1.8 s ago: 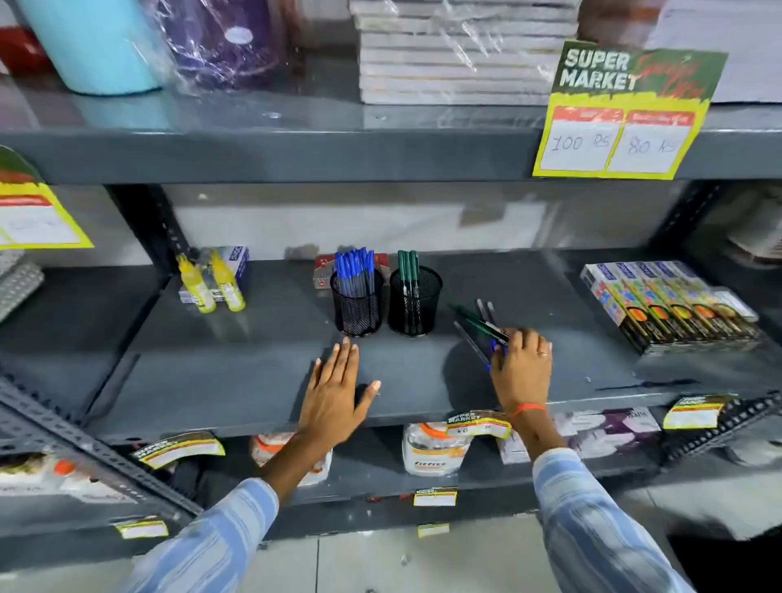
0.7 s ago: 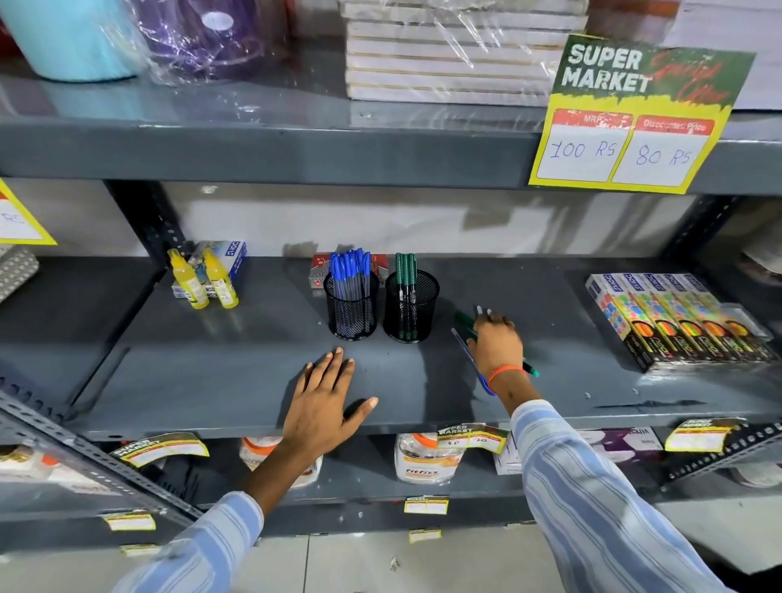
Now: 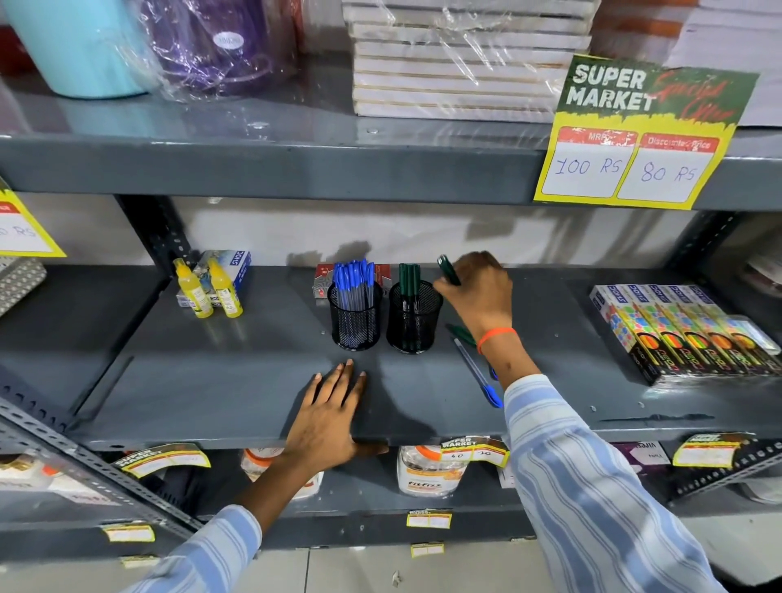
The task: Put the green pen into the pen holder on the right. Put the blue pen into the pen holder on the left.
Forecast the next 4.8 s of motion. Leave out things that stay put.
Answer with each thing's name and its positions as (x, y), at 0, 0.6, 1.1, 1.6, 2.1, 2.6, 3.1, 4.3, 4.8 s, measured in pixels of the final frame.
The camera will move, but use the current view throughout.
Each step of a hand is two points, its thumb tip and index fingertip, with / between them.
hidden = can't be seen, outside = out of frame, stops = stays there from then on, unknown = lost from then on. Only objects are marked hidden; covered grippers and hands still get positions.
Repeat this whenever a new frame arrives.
green pen: (450, 273) (436, 252) (423, 290) (423, 290) (423, 290) hidden hidden hidden hidden
green pen: (467, 339) (467, 339) (467, 339) (464, 336) (463, 338) (430, 245) (399, 278) hidden hidden
blue pen: (477, 372) (477, 372) (477, 372) (477, 372) (477, 372) (477, 372) hidden (473, 323) (400, 284)
left hand: (390, 444)/(360, 374) (390, 443)/(359, 380) (389, 442)/(360, 370) (378, 430)/(357, 368) (373, 416)/(353, 370) stops
right hand: (444, 279)/(455, 279) (435, 248)/(455, 227) (435, 289)/(441, 271) (459, 339)/(465, 337) (463, 340)/(469, 339) (433, 240)/(439, 210) (406, 289)/(407, 259) (481, 332)/(484, 327) (401, 281)/(423, 263)

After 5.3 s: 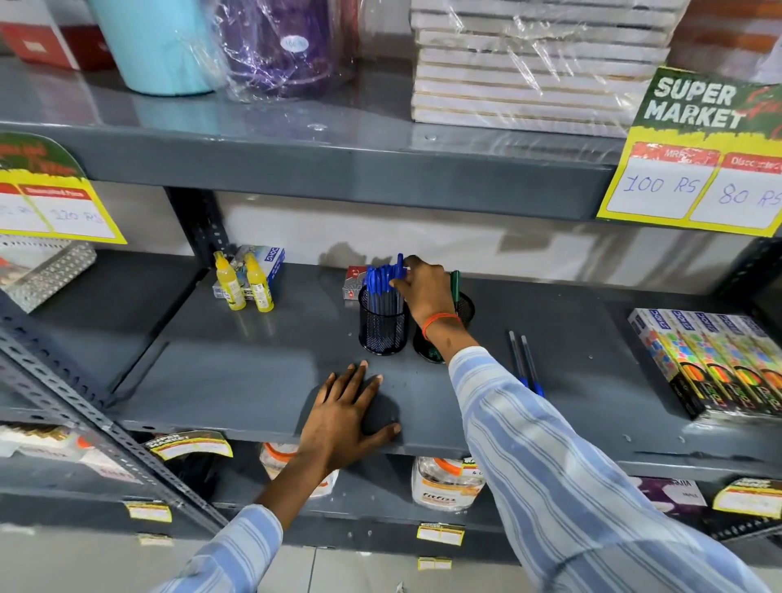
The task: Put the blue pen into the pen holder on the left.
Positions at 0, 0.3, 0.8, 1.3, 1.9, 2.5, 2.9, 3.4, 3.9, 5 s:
blue pen: (398, 281) (402, 300) hidden hidden hidden hidden hidden hidden hidden hidden
blue pen: (518, 359) (518, 359) (517, 355) (500, 359) (458, 271) (387, 286) hidden hidden hidden hidden
blue pen: (533, 366) (533, 366) (533, 366) (533, 366) (533, 366) (533, 366) (533, 366) (514, 354) (455, 292) (399, 289)
right hand: (396, 280)/(404, 274) (411, 276)/(418, 281) (517, 374)/(524, 369) (500, 381)/(506, 368) (463, 274)/(475, 255) (391, 281)/(391, 278) (469, 307)/(471, 294) (519, 375)/(527, 367) (464, 291)/(472, 281) (406, 281)/(411, 262)

